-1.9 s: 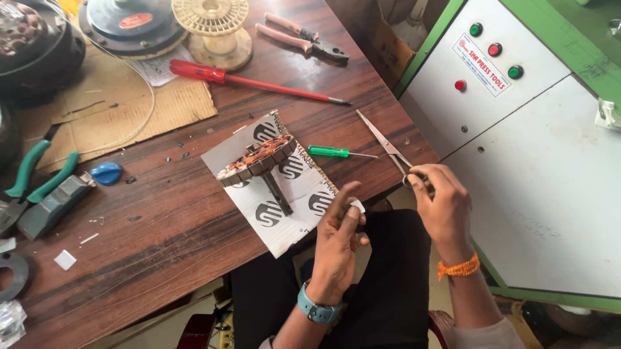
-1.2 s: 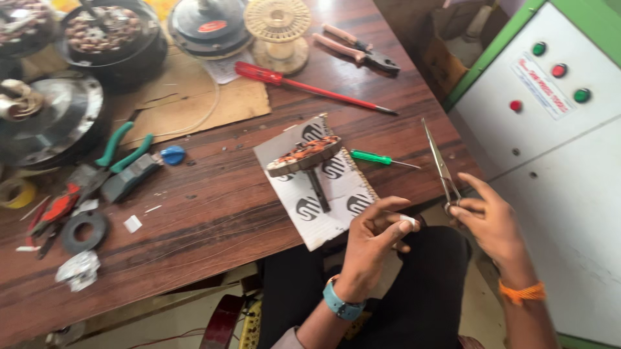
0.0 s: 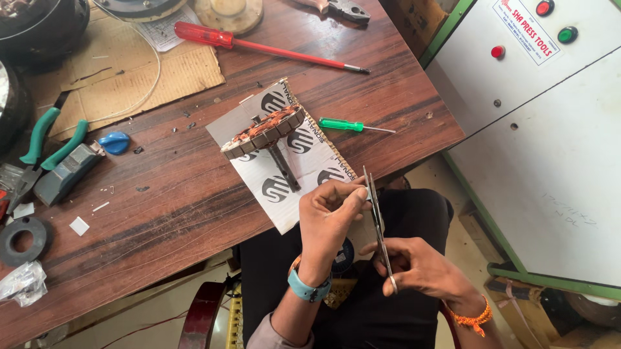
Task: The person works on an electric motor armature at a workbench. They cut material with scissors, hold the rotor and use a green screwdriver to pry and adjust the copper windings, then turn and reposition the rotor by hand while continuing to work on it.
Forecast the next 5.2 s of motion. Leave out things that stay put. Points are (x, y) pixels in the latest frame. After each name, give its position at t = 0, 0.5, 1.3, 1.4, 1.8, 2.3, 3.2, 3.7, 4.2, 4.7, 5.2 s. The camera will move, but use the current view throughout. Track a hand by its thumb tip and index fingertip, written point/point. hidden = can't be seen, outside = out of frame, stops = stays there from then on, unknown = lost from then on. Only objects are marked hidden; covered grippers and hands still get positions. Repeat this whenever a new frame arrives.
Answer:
steel scissors: (378, 228) (375, 223) (400, 182) (411, 147) (351, 144) stops
small white insulation paper piece: (369, 195) (366, 190) (360, 183) (360, 186) (361, 191) (377, 176) (286, 115) (279, 115) (266, 120) (265, 124) (287, 128)
copper-wound motor armature with shaft: (264, 133) (264, 133) (264, 133) (264, 133) (264, 133) (264, 133) (266, 130) (270, 129) (266, 134) (263, 137) (284, 132)
left hand: (360, 192)/(363, 192) (360, 187)/(363, 189) (351, 182)/(362, 176) (356, 182)/(367, 171) (357, 191)/(339, 140) (330, 186)/(315, 153) (277, 137)/(228, 54) (272, 137)/(263, 101) (269, 136)/(260, 97) (265, 132)/(261, 115) (289, 137)/(277, 113)
right hand: (380, 295)/(363, 255) (380, 290)/(361, 249) (422, 222)/(418, 191) (430, 187)/(437, 153) (395, 160)/(385, 147) (380, 176)/(376, 166) (294, 117)/(292, 107) (287, 113)/(284, 102) (279, 121)/(274, 114) (275, 128)/(272, 118) (296, 137)/(292, 126)

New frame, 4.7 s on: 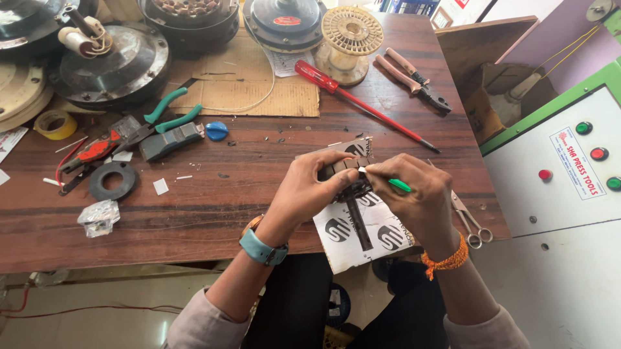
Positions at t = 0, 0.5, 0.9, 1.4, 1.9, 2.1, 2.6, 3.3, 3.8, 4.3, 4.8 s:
small white insulation paper piece: (362, 170) (378, 179) (384, 179) (388, 169) (400, 169) (402, 167) (400, 166) (403, 163) (417, 166) (403, 165) (389, 165)
copper-wound motor armature with shaft: (343, 177) (364, 180) (371, 178) (371, 167) (381, 171) (379, 170) (384, 171) (388, 166) (404, 166) (366, 169) (364, 173)
left hand: (356, 175)/(352, 160) (375, 186)/(370, 163) (383, 187)/(374, 168) (387, 178)/(379, 162) (394, 181)/(387, 163) (391, 182)/(386, 158) (393, 176)/(383, 166) (395, 170)/(379, 168) (392, 174)/(390, 170) (368, 175)/(367, 151) (371, 177)/(368, 154)
right hand: (368, 175)/(371, 167) (381, 188)/(384, 179) (390, 190)/(393, 177) (391, 176)/(391, 169) (405, 174)/(407, 166) (406, 169)/(411, 159) (406, 172)/(404, 165) (405, 170)/(405, 163) (422, 172)/(425, 165) (437, 168)/(447, 163) (392, 161)/(396, 156)

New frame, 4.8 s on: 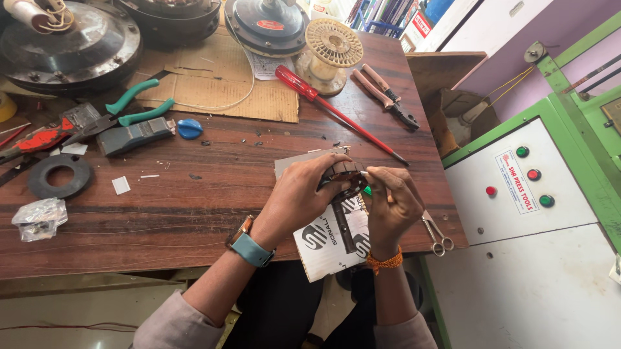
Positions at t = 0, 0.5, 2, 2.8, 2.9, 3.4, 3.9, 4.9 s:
small white insulation paper piece: (365, 174) (363, 174) (362, 189) (365, 179) hidden hidden hidden hidden
copper-wound motor armature with shaft: (341, 180) (341, 180) (346, 190) (349, 179) (351, 177) (341, 178) (342, 182) (330, 218)
left hand: (348, 185)/(346, 162) (351, 185)/(349, 164) (357, 194)/(356, 174) (361, 185)/(358, 168) (361, 185)/(358, 167) (355, 184)/(354, 162) (355, 192)/(357, 169) (329, 248)/(330, 212)
right hand: (368, 170)/(372, 166) (368, 179)/(372, 175) (365, 197)/(367, 186) (366, 187)/(370, 180) (366, 187)/(371, 180) (363, 192)/(363, 178) (362, 185)/(364, 184) (337, 245)/(346, 209)

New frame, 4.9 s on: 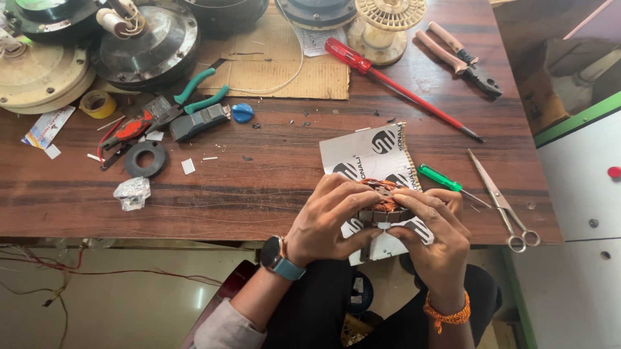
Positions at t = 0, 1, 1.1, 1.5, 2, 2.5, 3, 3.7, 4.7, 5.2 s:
copper-wound motor armature with shaft: (379, 203) (378, 203) (380, 204) (375, 206) (372, 204) (374, 205) (371, 203) (378, 157) (379, 159) (383, 164)
left hand: (378, 234)/(378, 196) (387, 236)/(380, 197) (394, 246)/(392, 202) (384, 234)/(386, 208) (381, 237)/(378, 202) (388, 234)/(377, 205) (385, 233)/(376, 200) (371, 174)/(377, 149) (388, 184)/(382, 142) (384, 188)/(392, 159)
right hand: (385, 231)/(398, 194) (383, 228)/(400, 193) (392, 226)/(405, 194) (387, 230)/(396, 204) (383, 226)/(392, 196) (394, 226)/(400, 206) (391, 223)/(396, 202) (443, 176)/(451, 156) (435, 186)/(440, 170) (434, 188)/(439, 173)

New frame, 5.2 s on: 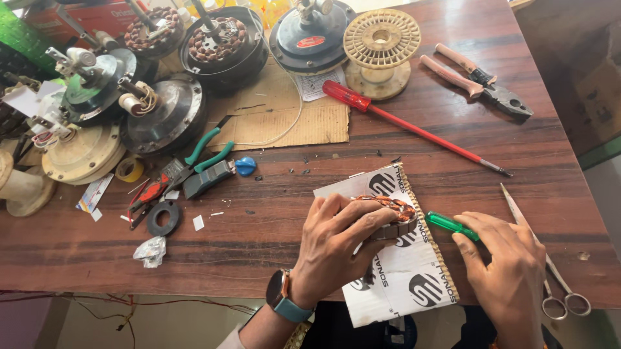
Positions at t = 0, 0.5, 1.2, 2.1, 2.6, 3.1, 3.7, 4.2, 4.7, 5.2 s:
copper-wound motor armature with shaft: (384, 218) (358, 219) (348, 217) (370, 215) (368, 212) (370, 217) (370, 218) (372, 218) stops
small green screwdriver: (466, 232) (464, 231) (464, 230) (468, 231) (407, 231) (394, 222) (451, 266) (433, 269) (421, 267) (411, 252)
left hand: (389, 243)/(391, 214) (365, 241)/(348, 215) (366, 244)/(330, 202) (398, 239)/(363, 183) (396, 243)/(386, 211) (395, 242)/(385, 211) (388, 250)/(380, 208) (401, 244)/(381, 209) (388, 239)/(375, 213) (389, 241)/(378, 215)
right hand: (457, 235)/(462, 215) (454, 237)/(461, 218) (449, 234)/(459, 215) (512, 258)/(507, 228) (433, 250)/(437, 227) (405, 236)/(410, 212) (450, 267)/(456, 247) (416, 260)/(424, 242) (413, 259)/(416, 240) (404, 251)/(404, 232)

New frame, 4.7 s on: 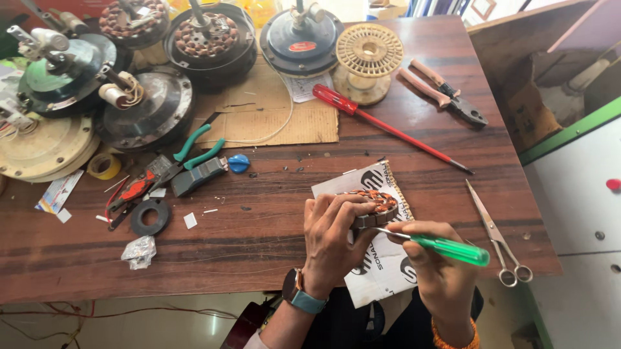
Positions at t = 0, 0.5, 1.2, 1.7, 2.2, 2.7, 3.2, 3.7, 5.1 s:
copper-wound motor armature with shaft: (368, 210) (370, 210) (367, 209) (375, 209) (374, 214) (376, 213) (374, 213) (376, 213) (381, 214)
small green screwdriver: (432, 243) (427, 234) (422, 254) (453, 242) (450, 229) (437, 232) (441, 214) (431, 216) (452, 247)
left hand: (381, 228)/(372, 205) (381, 230)/(374, 207) (378, 226)/(368, 205) (368, 226)/(367, 203) (373, 235)/(371, 208) (382, 242)/(384, 208) (386, 241)/(390, 206) (392, 237)/(395, 206) (399, 240)/(398, 208)
right hand: (407, 243)/(407, 227) (399, 237)/(396, 221) (395, 248)/(398, 234) (433, 245)/(428, 227) (428, 232)/(424, 216) (411, 238)/(409, 217) (410, 216)/(407, 199) (398, 216)/(397, 206) (414, 236)/(419, 222)

